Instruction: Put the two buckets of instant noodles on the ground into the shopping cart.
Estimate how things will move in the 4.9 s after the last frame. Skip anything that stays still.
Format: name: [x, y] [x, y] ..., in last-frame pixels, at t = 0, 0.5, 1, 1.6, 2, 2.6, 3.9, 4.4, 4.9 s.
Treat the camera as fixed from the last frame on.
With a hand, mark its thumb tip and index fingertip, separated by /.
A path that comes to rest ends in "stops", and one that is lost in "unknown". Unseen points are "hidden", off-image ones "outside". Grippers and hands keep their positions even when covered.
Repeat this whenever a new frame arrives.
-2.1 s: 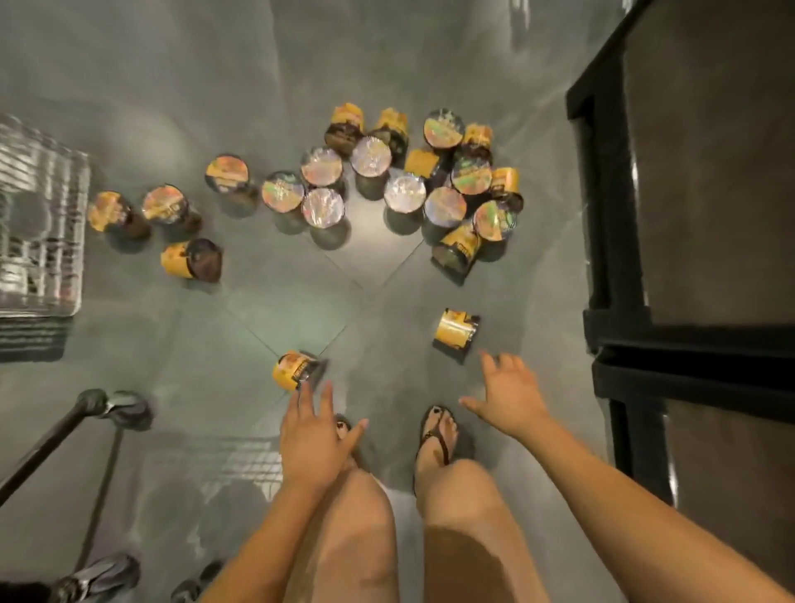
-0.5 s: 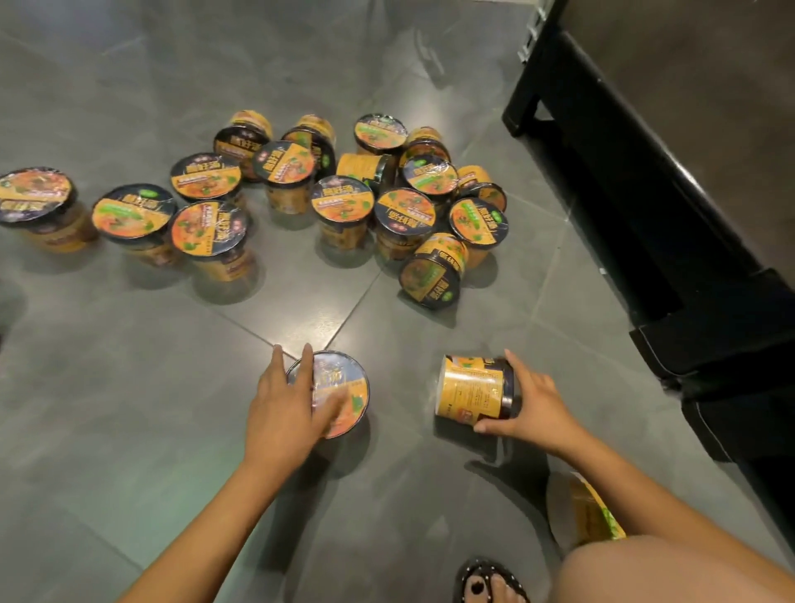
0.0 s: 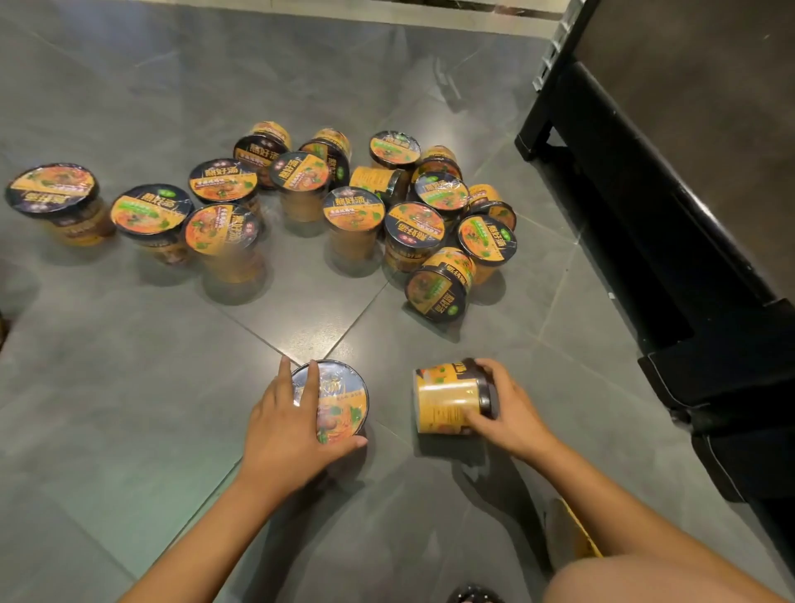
yellow and black instant noodle bucket: [330, 402] [302, 412] [279, 414] [282, 380] [254, 338] hidden hidden hidden hidden
yellow and black instant noodle bucket: [453, 398] [414, 390] [401, 432] [381, 388] [371, 365] hidden hidden hidden hidden
left hand: [366, 434]/[311, 366] [344, 446]/[289, 375] [328, 443]/[271, 375] [340, 433]/[268, 363] [322, 440]/[257, 357] unknown
right hand: [458, 415]/[474, 362] [392, 418]/[424, 351] [373, 486]/[394, 395] [356, 438]/[389, 344] [349, 433]/[376, 333] unknown

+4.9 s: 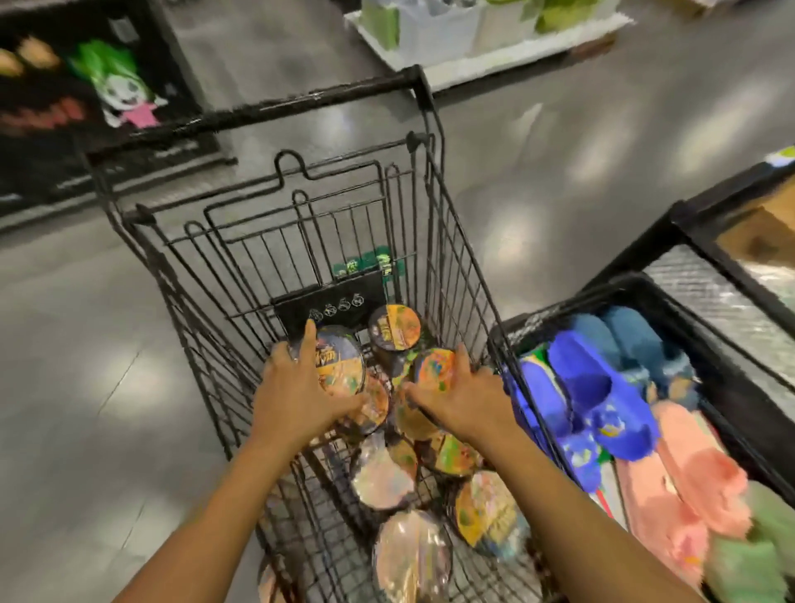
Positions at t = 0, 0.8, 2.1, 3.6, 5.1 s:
yellow and black instant noodle bucket: [332, 364] [325, 324] [316, 333] stops
yellow and black instant noodle bucket: [431, 385] [387, 303] stops
left hand: [373, 390]/[305, 317] [359, 330]/[299, 294] outside outside outside
right hand: [400, 382]/[464, 340] [355, 310]/[399, 265] outside outside outside

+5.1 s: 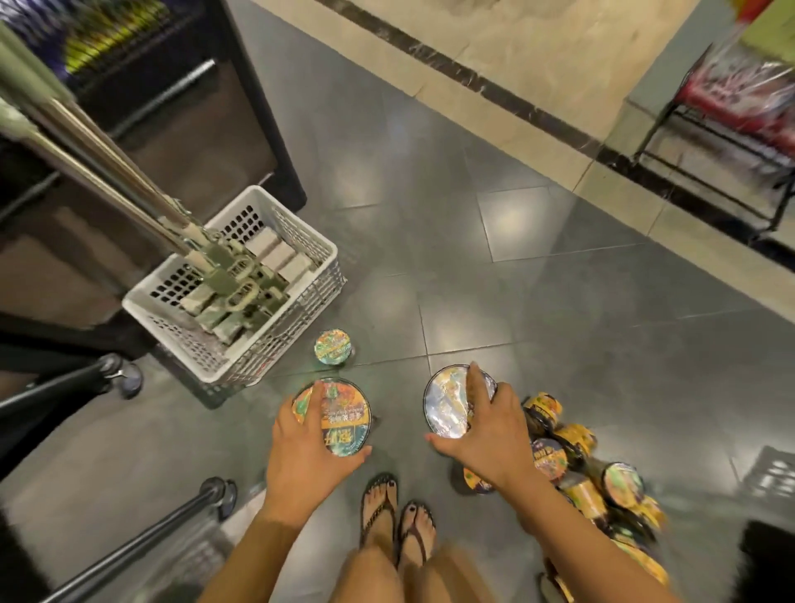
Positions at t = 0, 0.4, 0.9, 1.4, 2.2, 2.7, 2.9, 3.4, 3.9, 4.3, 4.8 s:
yellow and black instant noodle bucket: [332, 416] [287, 567] outside outside hidden hidden hidden outside hidden hidden hidden
yellow and black instant noodle bucket: [458, 402] [480, 497] outside outside hidden hidden hidden outside outside outside outside
left hand: [370, 450]/[318, 384] outside/[263, 514] outside outside unknown
right hand: [428, 434]/[475, 363] [440, 569]/[501, 431] outside/[438, 539] outside unknown

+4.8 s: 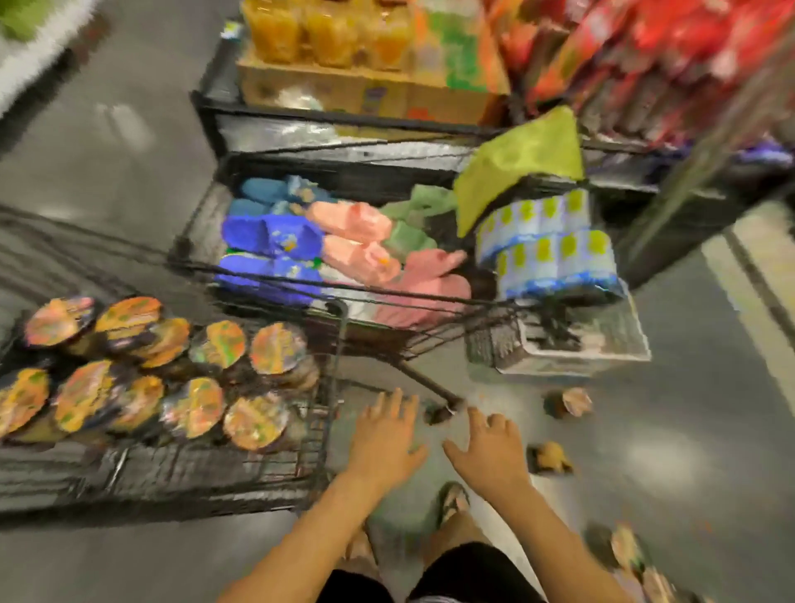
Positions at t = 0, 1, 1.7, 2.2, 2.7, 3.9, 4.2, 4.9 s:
instant noodle bucket with green logo: hidden [631, 552] [631, 552] [635, 552] outside outside outside outside
yellow and black instant noodle bucket: [631, 596] [631, 596] [631, 596] [632, 593] outside outside outside outside
left hand: [429, 441]/[416, 388] outside/[724, 552] [621, 572]/[648, 550] [615, 563]/[650, 552] outside outside outside outside
right hand: [442, 436]/[470, 409] outside [623, 583]/outside [613, 570]/outside outside outside outside outside

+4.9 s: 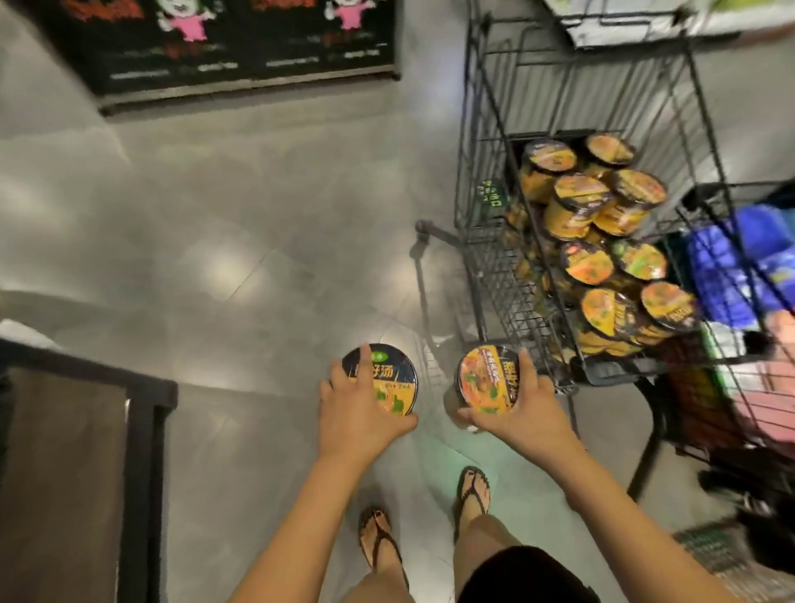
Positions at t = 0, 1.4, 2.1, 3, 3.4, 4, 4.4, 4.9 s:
instant noodle bucket with green logo: [379, 380] [610, 236] [602, 238] stops
yellow and black instant noodle bucket: [489, 382] [657, 237] stops
left hand: [419, 410]/[361, 338] [643, 252]/[602, 207] [718, 299]/[712, 249] outside outside outside outside outside
right hand: [459, 412]/[523, 346] [646, 246]/[684, 212] [719, 328]/[772, 351] outside outside outside outside outside

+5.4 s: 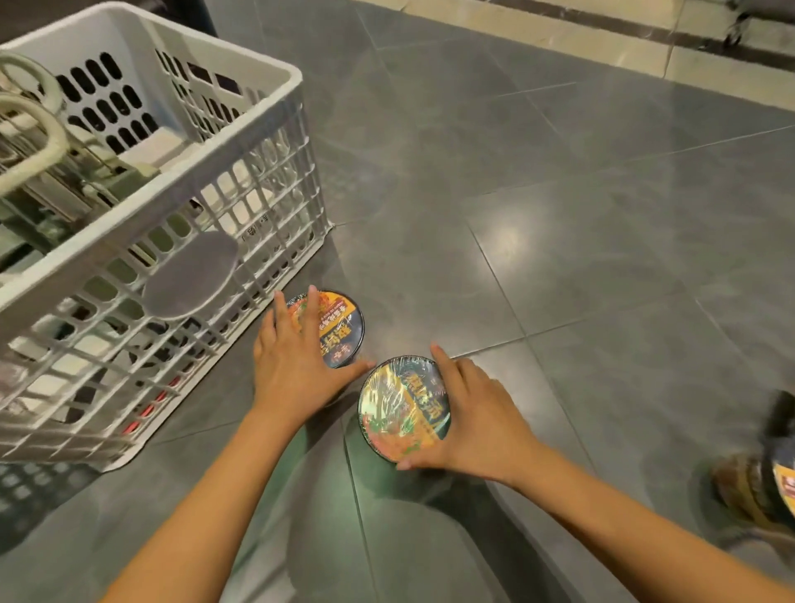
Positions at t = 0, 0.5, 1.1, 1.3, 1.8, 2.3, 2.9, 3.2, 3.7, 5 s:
yellow and black instant noodle bucket: [327, 328] [320, 327] outside hidden hidden hidden hidden hidden hidden hidden
right hand: [396, 466]/[431, 341] [386, 463]/[414, 353] unknown

